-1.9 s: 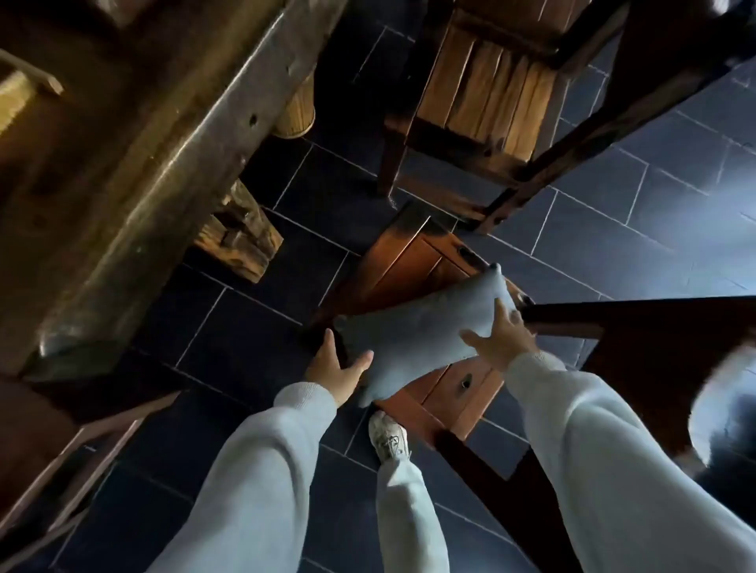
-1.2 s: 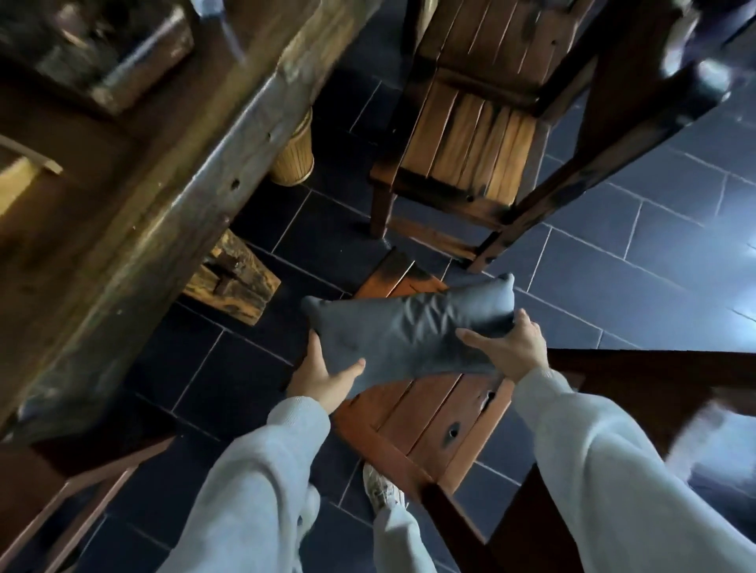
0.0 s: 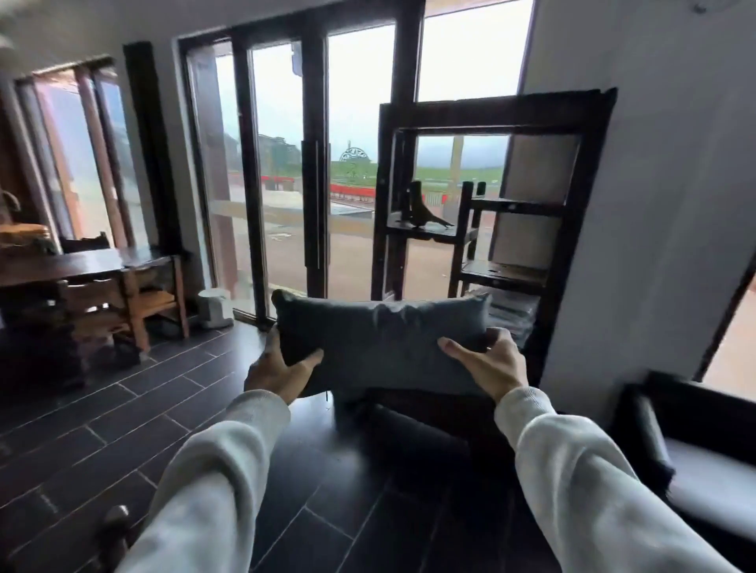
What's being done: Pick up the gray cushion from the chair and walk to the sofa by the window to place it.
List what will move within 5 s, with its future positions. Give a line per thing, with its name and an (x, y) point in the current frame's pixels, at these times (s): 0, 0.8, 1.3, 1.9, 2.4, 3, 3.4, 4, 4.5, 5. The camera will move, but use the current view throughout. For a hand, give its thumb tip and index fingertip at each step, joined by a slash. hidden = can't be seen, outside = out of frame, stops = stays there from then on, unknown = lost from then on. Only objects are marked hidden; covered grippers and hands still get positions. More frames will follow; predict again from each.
small oblong gray cushion: (382, 345) outside outside outside outside outside outside outside outside outside
left hand: (321, 350)/(287, 327) outside/(725, 353) outside outside outside outside outside outside outside outside
right hand: (442, 339)/(475, 334) outside outside outside outside outside outside outside outside outside

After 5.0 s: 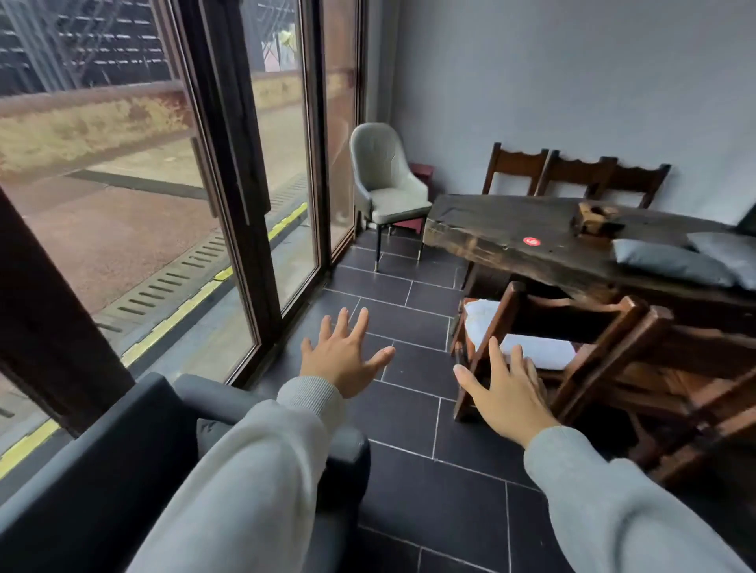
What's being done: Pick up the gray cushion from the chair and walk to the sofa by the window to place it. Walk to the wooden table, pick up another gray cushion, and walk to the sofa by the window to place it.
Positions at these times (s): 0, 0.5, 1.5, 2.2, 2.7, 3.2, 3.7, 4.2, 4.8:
large gray cushion: (730, 254) (730, 254) (730, 254) (730, 254) (730, 254) (730, 254) outside outside (707, 152)
left hand: (393, 345)/(365, 304) outside outside outside outside outside outside/(739, 264) outside outside/(753, 147)
right hand: (461, 361)/(497, 332) outside outside outside outside outside outside outside outside

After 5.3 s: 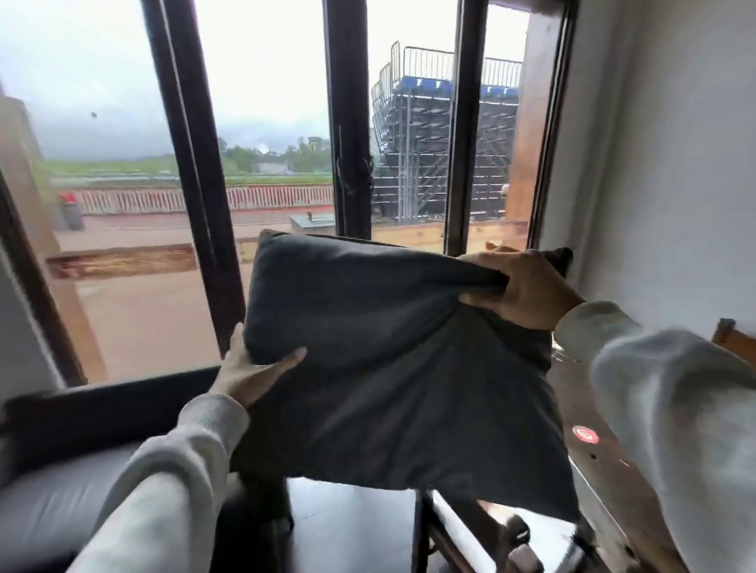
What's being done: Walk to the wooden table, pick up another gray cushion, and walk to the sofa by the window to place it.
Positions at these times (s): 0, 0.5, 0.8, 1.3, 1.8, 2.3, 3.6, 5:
large gray cushion: (402, 366) (207, 320) (158, 268) (131, 276) (157, 323) (192, 366) (189, 374) (197, 391)
left hand: (304, 354)/(265, 332) (115, 298)/(91, 295) (70, 251)/(43, 250) (64, 273)/(41, 268) (106, 323)/(91, 318) (146, 367)/(136, 365) (150, 377)/(146, 361) (203, 375)/(202, 356)
right hand: (465, 300)/(456, 267) (282, 294)/(275, 257) (250, 252)/(280, 210) (206, 269)/(218, 257) (200, 302)/(214, 299) (226, 338)/(233, 340) (217, 365)/(239, 352) (234, 390)/(244, 382)

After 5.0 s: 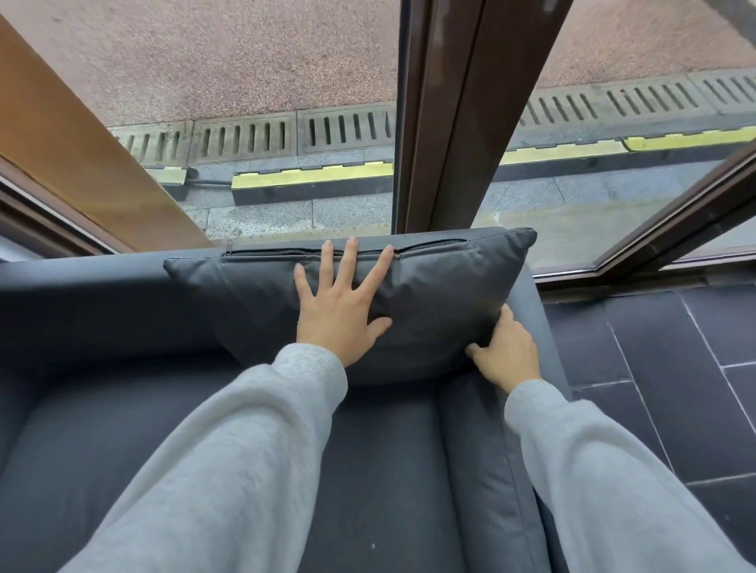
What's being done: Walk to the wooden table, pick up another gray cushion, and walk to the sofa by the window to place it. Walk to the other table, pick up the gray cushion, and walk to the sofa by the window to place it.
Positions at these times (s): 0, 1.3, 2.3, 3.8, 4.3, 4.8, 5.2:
large gray cushion: (360, 310) (415, 315) stops

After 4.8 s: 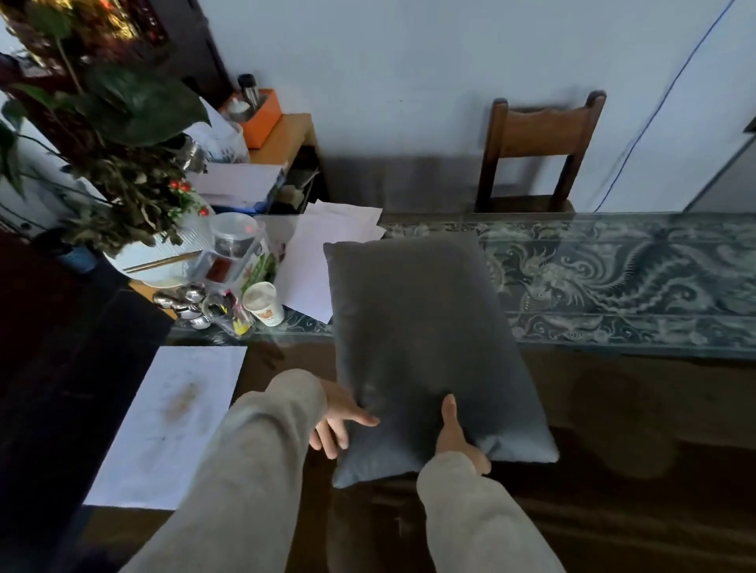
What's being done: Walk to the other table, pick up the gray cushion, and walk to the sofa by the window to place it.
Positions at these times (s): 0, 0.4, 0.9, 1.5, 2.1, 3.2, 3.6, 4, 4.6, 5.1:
large gray cushion: (428, 354) (457, 429) (526, 529) hidden hidden hidden hidden hidden hidden hidden
left hand: (381, 421)/(353, 415) (423, 307)/(401, 282) (472, 421)/(444, 365) unknown
right hand: (387, 400)/(405, 459) (509, 456)/(566, 494) outside unknown

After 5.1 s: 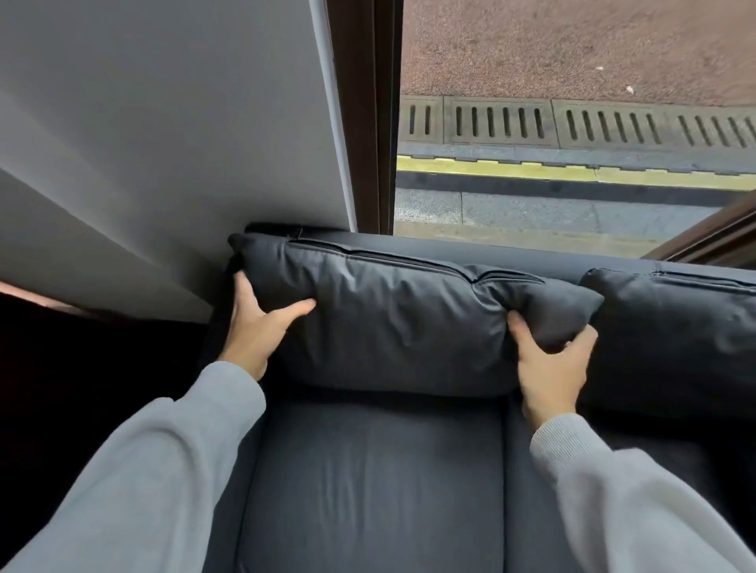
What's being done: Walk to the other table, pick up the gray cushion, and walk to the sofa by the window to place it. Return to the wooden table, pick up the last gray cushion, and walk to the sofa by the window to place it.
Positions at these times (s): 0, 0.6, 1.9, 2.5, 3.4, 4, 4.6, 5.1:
large gray cushion: (408, 317) (408, 332) hidden hidden hidden hidden hidden hidden
left hand: (315, 301)/(253, 265) (325, 341)/(270, 298) unknown
right hand: (510, 314)/(554, 318) (523, 339)/(603, 323) unknown

